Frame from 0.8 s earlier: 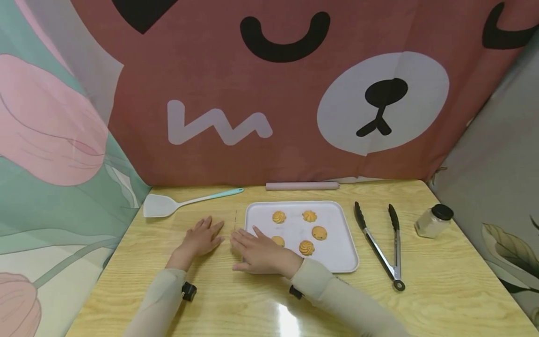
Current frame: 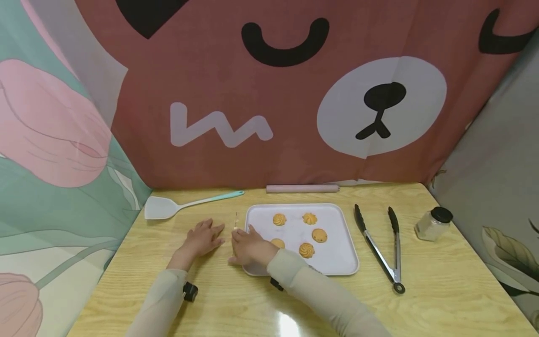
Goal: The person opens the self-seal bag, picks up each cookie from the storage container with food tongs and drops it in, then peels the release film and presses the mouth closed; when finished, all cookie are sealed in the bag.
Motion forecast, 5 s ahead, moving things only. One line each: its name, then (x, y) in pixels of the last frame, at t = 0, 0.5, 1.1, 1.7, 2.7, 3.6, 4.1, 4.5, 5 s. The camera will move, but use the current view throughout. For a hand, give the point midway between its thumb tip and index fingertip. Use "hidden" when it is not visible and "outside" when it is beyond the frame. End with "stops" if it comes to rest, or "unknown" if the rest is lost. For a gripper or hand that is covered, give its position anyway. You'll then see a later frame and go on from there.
left hand: (225, 233) (223, 234) (226, 230) (215, 217) (218, 223) stops

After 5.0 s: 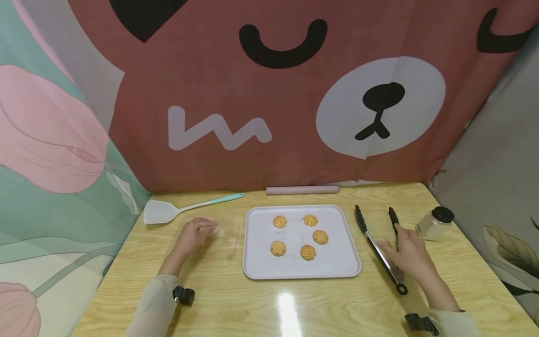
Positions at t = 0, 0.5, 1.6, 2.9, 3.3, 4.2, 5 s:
black-tipped metal tongs: (381, 251) (383, 250) (384, 248) (375, 233) (359, 232) (327, 236) (311, 236)
right hand: (389, 233) (395, 238) (392, 241) (380, 229) (365, 229) (329, 233) (315, 235)

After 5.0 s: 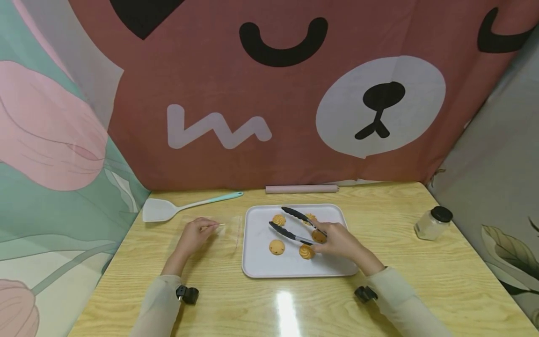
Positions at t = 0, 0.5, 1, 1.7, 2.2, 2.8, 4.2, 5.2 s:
black-tipped metal tongs: (310, 235) (309, 235) (310, 235) (310, 233) (301, 231) (282, 238) (252, 239) (240, 237)
golden butter cookie: (279, 220) (279, 220) (279, 219) (279, 217) (270, 216) (249, 226) (220, 234) hidden
right hand: (314, 234) (313, 235) (313, 235) (314, 233) (305, 232) (286, 239) (254, 239) (241, 238)

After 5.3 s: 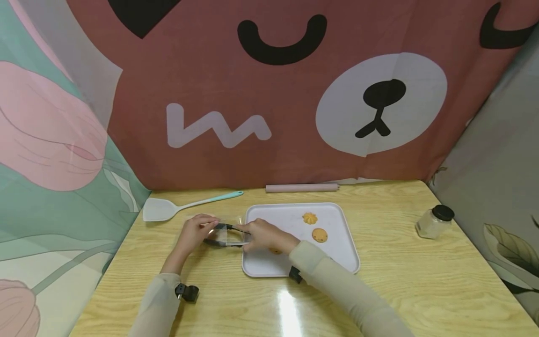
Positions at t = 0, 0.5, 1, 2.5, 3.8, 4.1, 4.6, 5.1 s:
black-tipped metal tongs: (240, 237) (241, 237) (245, 236) (277, 235) (310, 254) stops
right hand: (240, 238) (242, 238) (246, 237) (280, 235) (313, 254) stops

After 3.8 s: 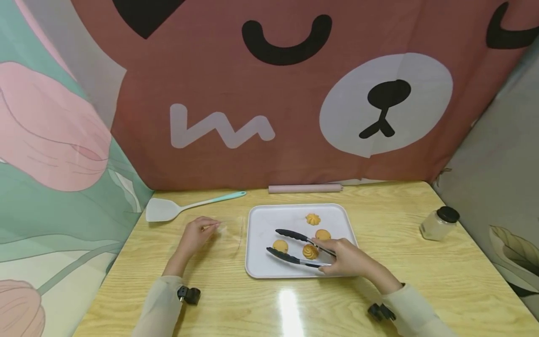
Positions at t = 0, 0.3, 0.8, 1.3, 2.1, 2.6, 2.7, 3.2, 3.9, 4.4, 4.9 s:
black-tipped metal tongs: (313, 255) (315, 256) (317, 256) (316, 256) (317, 256) (317, 256) (318, 256) (306, 248) (277, 239) (264, 237) (252, 236)
golden butter cookie: (280, 246) (280, 246) (280, 246) (280, 245) (280, 246) (280, 246) (280, 246) (269, 241) (242, 236) (230, 234) (220, 234)
right hand: (317, 255) (319, 257) (320, 259) (320, 257) (322, 258) (322, 258) (322, 257) (311, 250) (281, 240) (266, 238) (254, 236)

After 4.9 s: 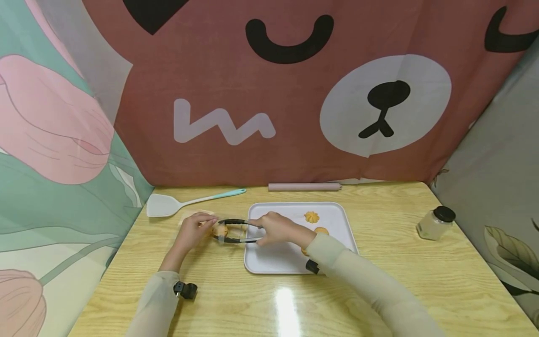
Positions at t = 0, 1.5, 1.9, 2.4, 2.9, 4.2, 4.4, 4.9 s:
black-tipped metal tongs: (252, 232) (263, 236) (273, 234) (295, 233) (320, 243) (341, 261) stops
right hand: (254, 233) (265, 236) (277, 235) (299, 234) (325, 245) (349, 264) stops

